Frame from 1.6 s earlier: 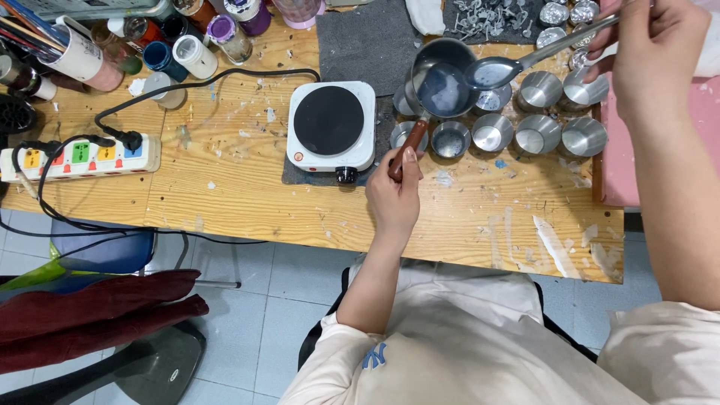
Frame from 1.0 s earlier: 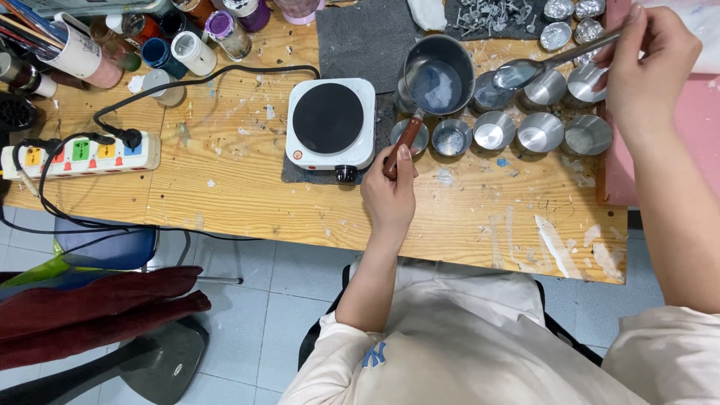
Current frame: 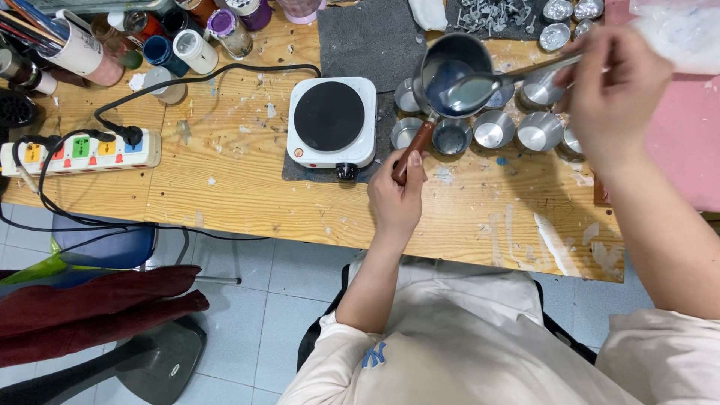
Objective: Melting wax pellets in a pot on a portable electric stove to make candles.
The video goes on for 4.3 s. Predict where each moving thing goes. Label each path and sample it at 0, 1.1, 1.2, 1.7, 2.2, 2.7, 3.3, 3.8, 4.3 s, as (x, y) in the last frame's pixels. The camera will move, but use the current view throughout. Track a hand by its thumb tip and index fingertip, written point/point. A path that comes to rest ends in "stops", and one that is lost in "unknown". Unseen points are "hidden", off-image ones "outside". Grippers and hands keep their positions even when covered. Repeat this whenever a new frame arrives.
small metal saucepan with wooden handle: (454, 77) (469, 87) (469, 87) (441, 84) (443, 86) (452, 89) (459, 93) (464, 94) (456, 91)
long metal spoon: (506, 79) (512, 87) (515, 85) (547, 90) (549, 102) (542, 78) (508, 98) (504, 92) (528, 87)
left hand: (419, 154)/(423, 150) (431, 169)/(426, 159) (431, 169)/(426, 158) (410, 161)/(409, 156) (412, 163)/(412, 159) (415, 167)/(417, 163) (422, 175)/(419, 163) stops
right hand: (596, 37)/(574, 59) (598, 34)/(572, 61) (605, 31)/(580, 59) (643, 41)/(621, 70) (594, 87)/(588, 104) (664, 29)/(635, 57) (564, 75)/(551, 90) (582, 43)/(561, 71) (624, 35)/(596, 61)

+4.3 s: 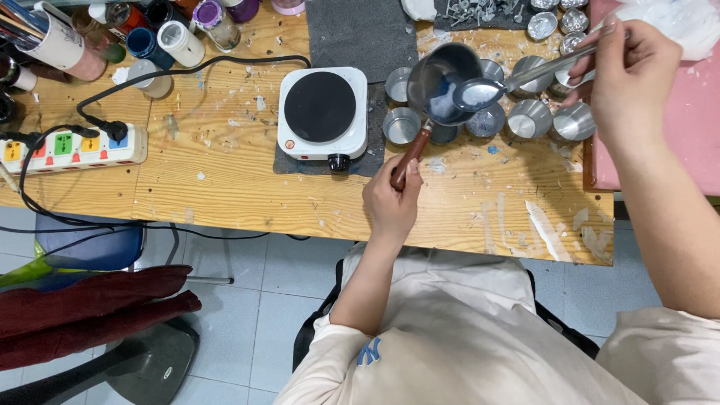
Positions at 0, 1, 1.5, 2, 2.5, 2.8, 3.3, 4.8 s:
small metal saucepan with wooden handle: (448, 84) (434, 76) (459, 78) (464, 80) (433, 75) (425, 73) (408, 74) (308, 99)
long metal spoon: (518, 80) (545, 82) (508, 75) (496, 85) (522, 58) (548, 53) (543, 50) (509, 47)
left hand: (417, 165)/(413, 159) (401, 153)/(404, 149) (421, 160)/(420, 149) (428, 165)/(423, 152) (409, 155)/(407, 149) (397, 156)/(401, 151) (376, 160)/(386, 153) (274, 170)/(296, 166)
right hand: (610, 27)/(583, 53) (633, 34)/(612, 59) (571, 49)/(554, 58) (567, 38)/(548, 61) (615, 6)/(590, 38) (644, 10)/(621, 36) (620, 14)/(604, 35) (602, 23)/(572, 38)

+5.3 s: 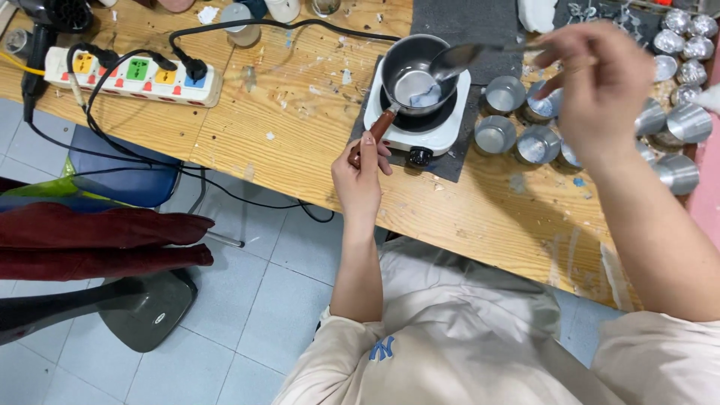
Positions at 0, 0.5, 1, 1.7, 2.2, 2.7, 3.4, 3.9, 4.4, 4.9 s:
small metal saucepan with wooden handle: (419, 75) (421, 75) (423, 75) (423, 75) (421, 75) (424, 76) (467, 68) stops
long metal spoon: (489, 49) (429, 53) (430, 59) (428, 55) (423, 66) (447, 104) (495, 99) stops
clear zip bag of white wax pellets: (711, 99) (711, 99) (711, 99) (711, 99) (711, 99) (711, 99) (711, 99) outside outside (643, 218)
left hand: (369, 134)/(386, 151) (368, 136)/(384, 157) (369, 131)/(384, 156) (371, 130)/(386, 157) (370, 129)/(385, 156) (377, 131)/(373, 134) (651, 193)/(650, 159) outside outside (583, 193)/(586, 185)
right hand: (569, 37)/(549, 46) (455, 64)/(461, 65) (456, 61)/(454, 61) (456, 67)/(466, 70) (457, 68)/(460, 72) (474, 128)/(455, 110) outside outside outside (661, 248)/(706, 246)

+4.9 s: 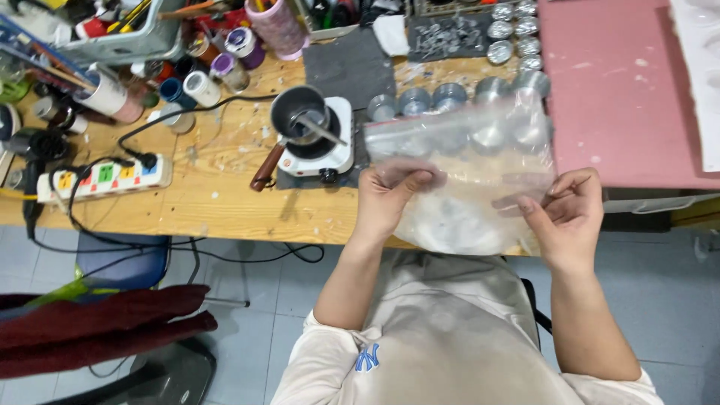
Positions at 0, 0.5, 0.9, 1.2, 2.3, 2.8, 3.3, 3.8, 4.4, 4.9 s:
clear zip bag of white wax pellets: (461, 180) (435, 199) (425, 241) (418, 236) (445, 217) (467, 217) (478, 226) (491, 180) (470, 162) (476, 174)
left hand: (428, 174)/(431, 167) (414, 192)/(409, 183) (385, 237)/(397, 234) (405, 237)/(407, 237) (395, 194)/(410, 196) (413, 209)/(422, 206) (415, 208)/(420, 210) (384, 196)/(428, 177) (387, 179)/(403, 168) (383, 176)/(417, 170)
right hand: (527, 202)/(557, 191) (485, 162)/(494, 155) (466, 236)/(468, 240) (454, 182)/(456, 182) (510, 197)/(499, 210) (507, 206)/(525, 181) (501, 207)/(492, 185) (515, 148)/(523, 120) (522, 170)/(530, 156) (491, 181)/(470, 148)

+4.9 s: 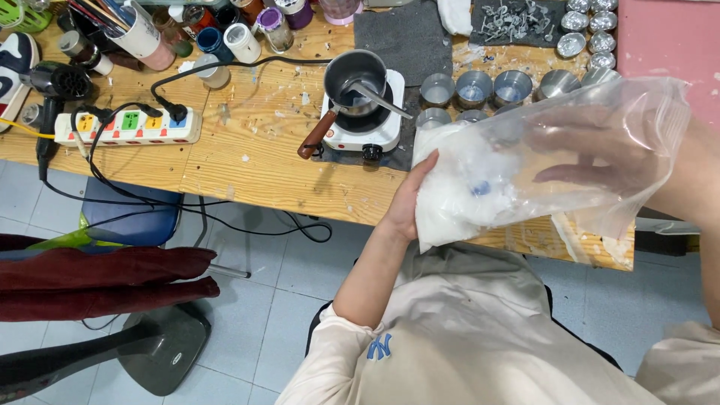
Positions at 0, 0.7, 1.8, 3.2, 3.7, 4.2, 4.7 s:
long metal spoon: (380, 100) (380, 100) (380, 100) (385, 105) (387, 73) (401, 8) (311, 52)
clear zip bag of white wax pellets: (534, 163) (543, 179) (539, 160) (292, 58) (296, 59) (302, 66) (314, 59)
left hand: (434, 154)/(468, 153) (462, 171)/(477, 165) (449, 166)/(481, 164) (221, 101)/(254, 78) (226, 96)/(258, 78) (235, 96)/(268, 79) (241, 76)/(281, 64)
right hand: (558, 171)/(542, 133) (530, 190)/(509, 142) (517, 156)/(505, 120) (425, 146)/(400, 114) (438, 50)/(434, 63) outside (349, 20)/(347, 38)

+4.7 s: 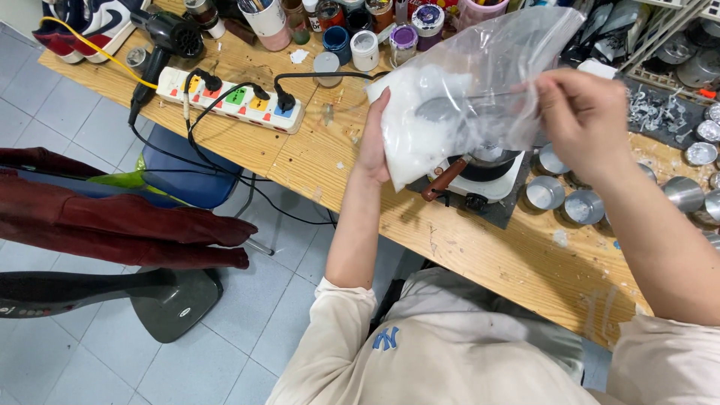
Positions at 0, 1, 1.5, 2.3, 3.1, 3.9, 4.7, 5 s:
long metal spoon: (481, 99) (554, 68) (535, 111) (525, 74) (495, 97) (560, 91) (580, 80) (483, 80)
clear zip bag of white wax pellets: (461, 96) (430, 95) (411, 91) (447, 92) (460, 87) (406, 95) (427, 90) (451, 89)
left hand: (386, 92)/(417, 86) (352, 97)/(386, 87) (335, 100)/(368, 86) (368, 90)/(398, 85) (376, 86)/(408, 80) (334, 100)/(365, 88) (349, 92)/(381, 85) (371, 84)/(406, 79)
right hand: (537, 82)/(520, 94) (661, 14)/(634, 43) (575, 99)/(565, 114) (612, 36)/(583, 61) (552, 48)/(533, 70) (650, 49)/(619, 72) (681, 53)/(644, 77) (546, 52)/(527, 70)

